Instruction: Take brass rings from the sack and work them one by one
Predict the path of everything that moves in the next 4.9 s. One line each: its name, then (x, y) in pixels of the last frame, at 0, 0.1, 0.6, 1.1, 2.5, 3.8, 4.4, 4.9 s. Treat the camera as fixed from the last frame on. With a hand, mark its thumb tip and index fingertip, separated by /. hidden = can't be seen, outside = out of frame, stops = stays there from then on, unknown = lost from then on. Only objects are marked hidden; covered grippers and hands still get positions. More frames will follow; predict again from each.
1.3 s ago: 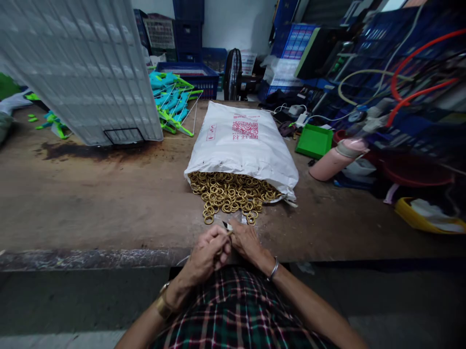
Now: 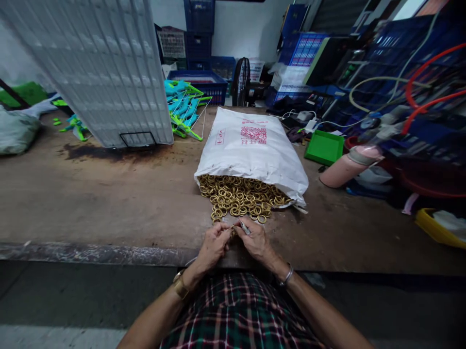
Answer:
handful of brass rings: hidden hidden hidden hidden hidden (220, 250) (219, 239) (220, 243)
right hand: (237, 228)/(235, 229) (235, 227)/(233, 229) (232, 224)/(233, 232) (233, 224)/(232, 230) (241, 226)/(238, 227) (232, 224)/(231, 228) (230, 227)/(235, 239) (232, 224)/(235, 237)

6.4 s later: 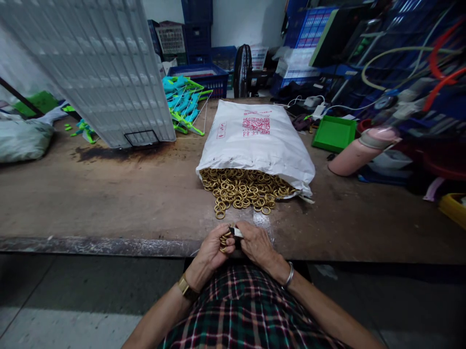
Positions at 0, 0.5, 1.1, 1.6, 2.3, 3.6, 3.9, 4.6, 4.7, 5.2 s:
small trimming knife: (237, 233) (243, 230) (243, 228) (242, 231) (243, 231) (239, 211) (247, 217) (259, 223) (259, 226) (257, 229)
brass ring: hidden hidden hidden hidden hidden hidden hidden (245, 227) (245, 230) (244, 238)
right hand: (246, 236)/(235, 233) (232, 227)/(232, 228) (236, 225)/(240, 233) (232, 230)/(233, 235) (236, 229)/(239, 239) (245, 216)/(241, 212) (250, 219)/(243, 215) (249, 224)/(249, 229) (248, 227)/(249, 232) (247, 231)/(250, 242)

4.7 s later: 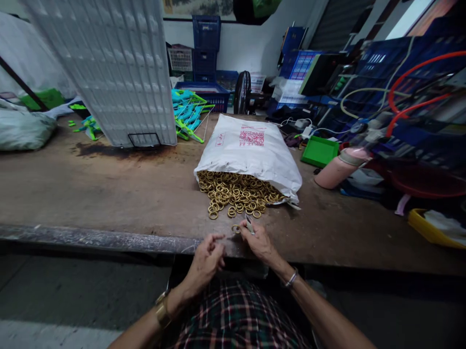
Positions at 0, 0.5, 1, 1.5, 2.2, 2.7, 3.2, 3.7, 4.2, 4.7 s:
small trimming knife: (250, 226) (248, 228) (244, 225) (245, 227) (236, 237) (236, 231) (231, 212) (241, 215) (247, 218) (247, 217)
brass ring: (237, 229) (235, 235) (235, 233) (234, 233) (231, 234) (236, 239) (221, 241) hidden hidden hidden
left hand: (226, 245)/(226, 238) (235, 232)/(233, 238) (237, 233)/(236, 241) (234, 235)/(234, 241) (230, 233)/(231, 242) (237, 242)/(237, 253) (223, 232)/(226, 232) (226, 223)/(225, 230) (233, 212)/(230, 220) unknown
right hand: (240, 226)/(240, 232) (239, 229)/(240, 240) (236, 228)/(238, 235) (237, 227)/(238, 236) (241, 244)/(233, 243) (241, 238)/(235, 235) (232, 215)/(231, 213) (239, 214)/(237, 216) (242, 219)/(239, 212) (240, 217)/(239, 217)

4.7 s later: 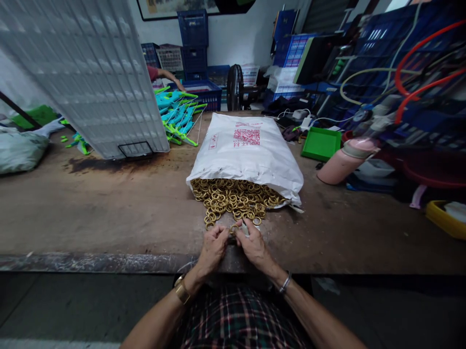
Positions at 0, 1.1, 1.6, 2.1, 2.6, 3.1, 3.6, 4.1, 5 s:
small trimming knife: (245, 228) (239, 227) (239, 231) (234, 236) (229, 236) (232, 226) (236, 229) stops
brass ring: (233, 231) hidden (231, 233) (229, 233) (224, 235) (221, 235) (224, 238) (222, 236) (225, 239)
right hand: (237, 229)/(236, 227) (232, 229)/(234, 235) (237, 233)/(235, 237) (240, 244)/(232, 239) (236, 241)/(230, 234) (224, 230)/(225, 242) (228, 231)/(228, 236) (225, 229)/(228, 240) (225, 233)/(227, 239)

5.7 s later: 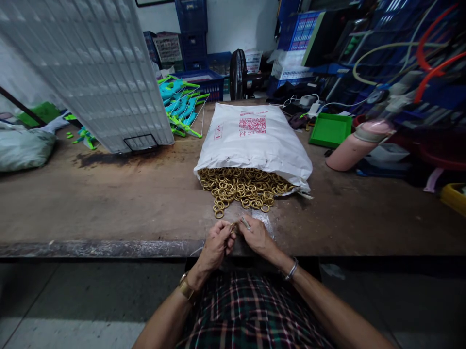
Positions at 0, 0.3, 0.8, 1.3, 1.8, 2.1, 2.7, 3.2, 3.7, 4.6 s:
small trimming knife: (245, 223) (237, 228) (234, 219) (222, 210) (244, 210) (253, 213) (250, 218) (245, 227) (237, 227) (229, 206)
handful of brass rings: hidden hidden hidden (208, 248) (209, 244) (219, 230) hidden hidden hidden (206, 241)
left hand: (231, 224)/(231, 231) (231, 224)/(230, 230) (228, 233)/(228, 242) (209, 231)/(210, 236) (212, 226)/(214, 230) (231, 225)/(231, 223) (240, 225)/(238, 231) (236, 224)/(236, 231) (234, 226)/(232, 235) (210, 221)/(211, 224)
right hand: (239, 223)/(240, 230) (243, 236)/(234, 232) (241, 226)/(236, 222) (224, 213)/(225, 211) (238, 214)/(238, 216) (241, 220)/(241, 217) (239, 222)/(242, 227) (244, 229)/(242, 233) (244, 229)/(239, 225) (226, 207)/(225, 208)

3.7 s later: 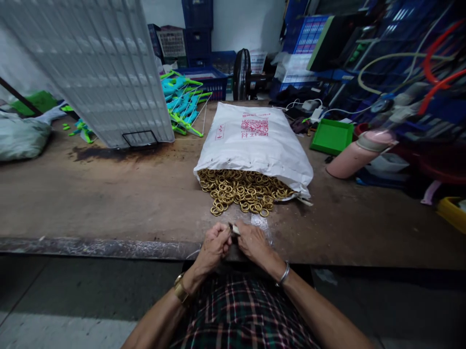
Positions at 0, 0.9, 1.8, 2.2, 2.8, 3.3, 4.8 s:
small trimming knife: (235, 230) (228, 208) (240, 216) (238, 217) (234, 227) (232, 229) (237, 215)
left hand: (233, 231)/(230, 239) (209, 223)/(210, 227) (230, 225)/(233, 228) (229, 221)/(229, 228) (227, 220)/(227, 226) (227, 222)/(227, 229) (225, 216)/(227, 222)
right hand: (243, 233)/(237, 228) (225, 209)/(224, 210) (230, 216)/(232, 228) (229, 217)/(231, 224) (236, 230)/(232, 233) (238, 233)/(232, 231) (232, 217)/(230, 219)

